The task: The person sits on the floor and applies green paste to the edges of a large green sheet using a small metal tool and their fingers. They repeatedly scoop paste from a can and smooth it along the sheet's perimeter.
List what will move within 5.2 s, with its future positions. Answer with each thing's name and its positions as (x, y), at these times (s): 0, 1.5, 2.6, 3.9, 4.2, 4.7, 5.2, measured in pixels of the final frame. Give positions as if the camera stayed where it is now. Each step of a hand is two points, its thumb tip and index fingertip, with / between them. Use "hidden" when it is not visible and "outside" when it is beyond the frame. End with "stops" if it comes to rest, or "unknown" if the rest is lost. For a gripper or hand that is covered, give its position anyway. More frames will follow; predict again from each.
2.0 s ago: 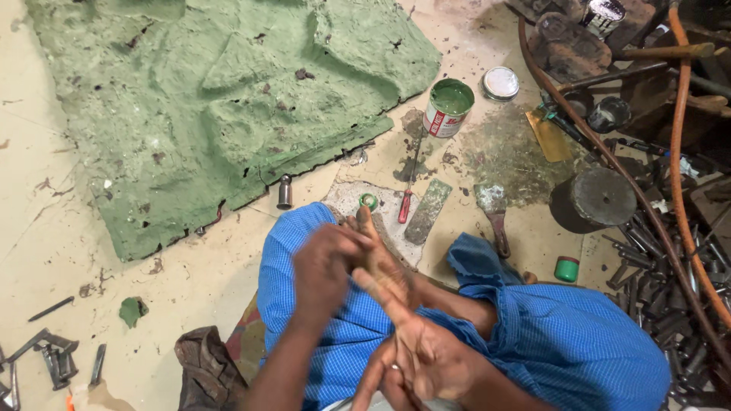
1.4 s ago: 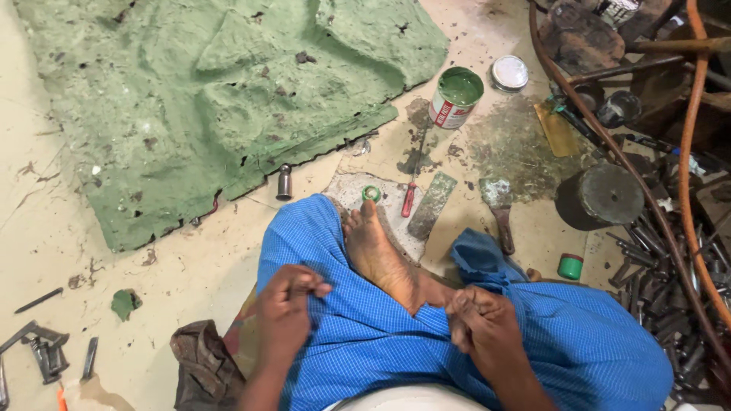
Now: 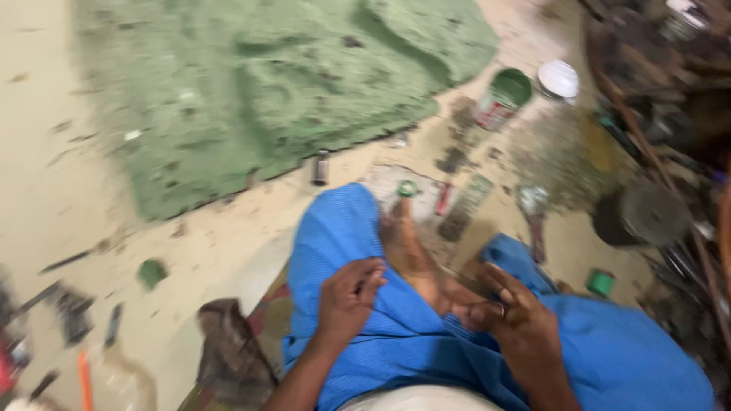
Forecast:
red-handled screwdriver: (447, 186) (517, 214) (545, 95) (512, 103) (524, 100) (513, 96) (507, 105)
left hand: (376, 270)/(379, 261) (388, 194)/(396, 158) (379, 178)/(386, 152) stops
right hand: (487, 300)/(486, 274) (522, 253)/(520, 247) (553, 119)/(551, 107) (525, 120)/(514, 115) (540, 119)/(529, 117) (528, 109)/(516, 109) (519, 131)/(509, 123)

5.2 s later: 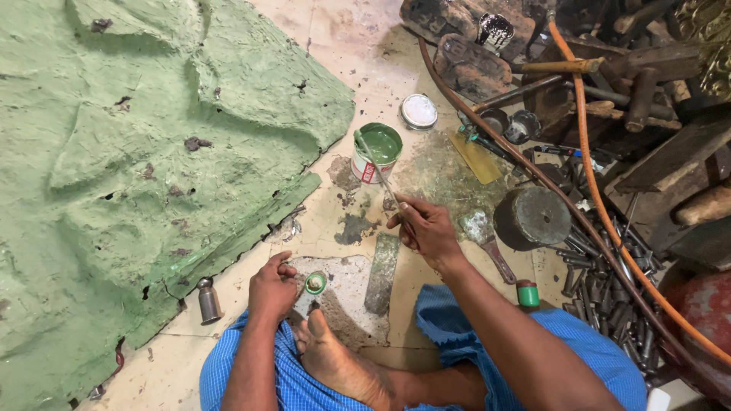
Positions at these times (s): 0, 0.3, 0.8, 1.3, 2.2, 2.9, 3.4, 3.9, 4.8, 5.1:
red-handled screwdriver: (386, 186) (436, 208) (455, 256) (454, 251) (445, 254) (395, 164) (382, 183) (376, 185) (456, 247) (457, 246)
right hand: (406, 205)/(394, 197) (455, 232)/(444, 220) (473, 270)/(464, 260) (471, 271)/(466, 261) (460, 280)/(453, 266) (412, 179)/(405, 170) (396, 194)/(387, 187) (391, 206)/(385, 195) (479, 269)/(471, 258) (476, 268)/(471, 260)

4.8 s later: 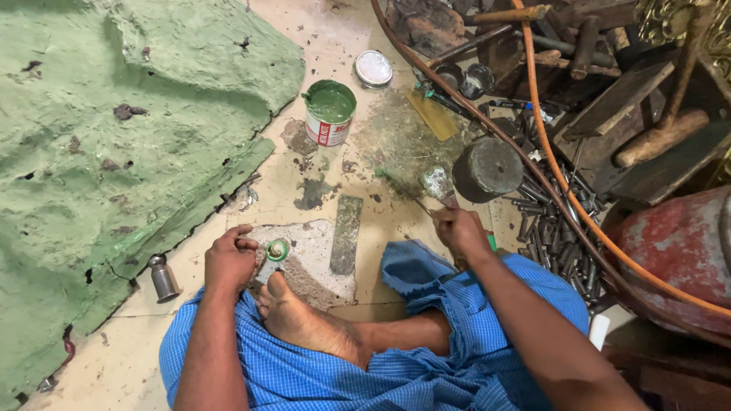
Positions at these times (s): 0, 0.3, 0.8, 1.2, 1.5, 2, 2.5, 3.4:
red-handled screwdriver: (420, 203) (421, 202) (384, 154) (352, 129) (359, 126) (335, 128) (323, 136) (314, 125)
right hand: (443, 222)/(435, 212) (440, 221)/(435, 215) (400, 174)/(398, 156) (380, 143)/(380, 133) (385, 142)/(376, 130) (343, 128)/(337, 132) (322, 130)/(319, 138) (318, 144)/(318, 129)

